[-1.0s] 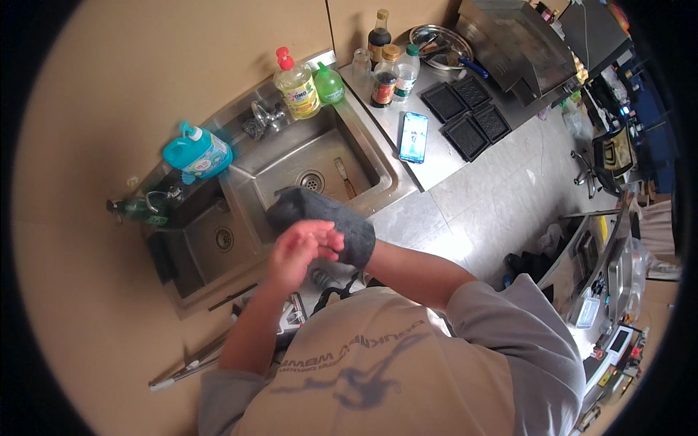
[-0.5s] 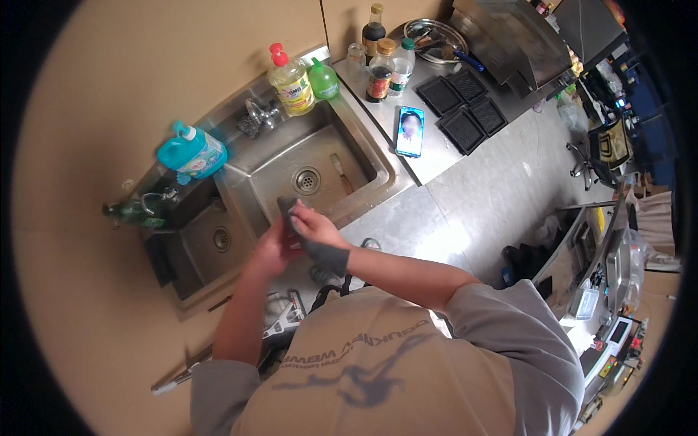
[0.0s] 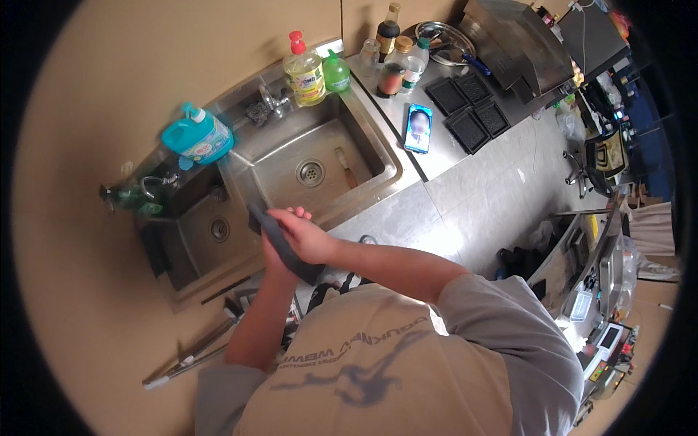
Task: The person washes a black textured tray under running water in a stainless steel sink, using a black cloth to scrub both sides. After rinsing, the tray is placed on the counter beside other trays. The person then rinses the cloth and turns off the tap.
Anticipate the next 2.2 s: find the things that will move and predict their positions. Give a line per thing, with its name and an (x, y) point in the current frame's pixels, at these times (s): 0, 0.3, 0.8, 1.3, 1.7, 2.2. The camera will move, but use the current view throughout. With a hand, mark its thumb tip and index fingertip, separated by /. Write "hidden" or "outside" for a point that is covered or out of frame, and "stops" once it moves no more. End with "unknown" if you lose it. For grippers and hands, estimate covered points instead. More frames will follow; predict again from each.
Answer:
dark gray cloth: (281, 246) (278, 263) (262, 266) (187, 261) (224, 281) (224, 281)
left hand: (266, 221)/(289, 206) (263, 250)/(291, 241) (236, 287)/(234, 272) (156, 301)/(154, 289) (206, 324)/(195, 309) (212, 220)/(198, 200)
right hand: (276, 236)/(263, 220) (268, 256)/(258, 226) (236, 277)/(234, 270) (180, 273)/(174, 271) (245, 310)/(239, 301) (281, 208)/(274, 207)

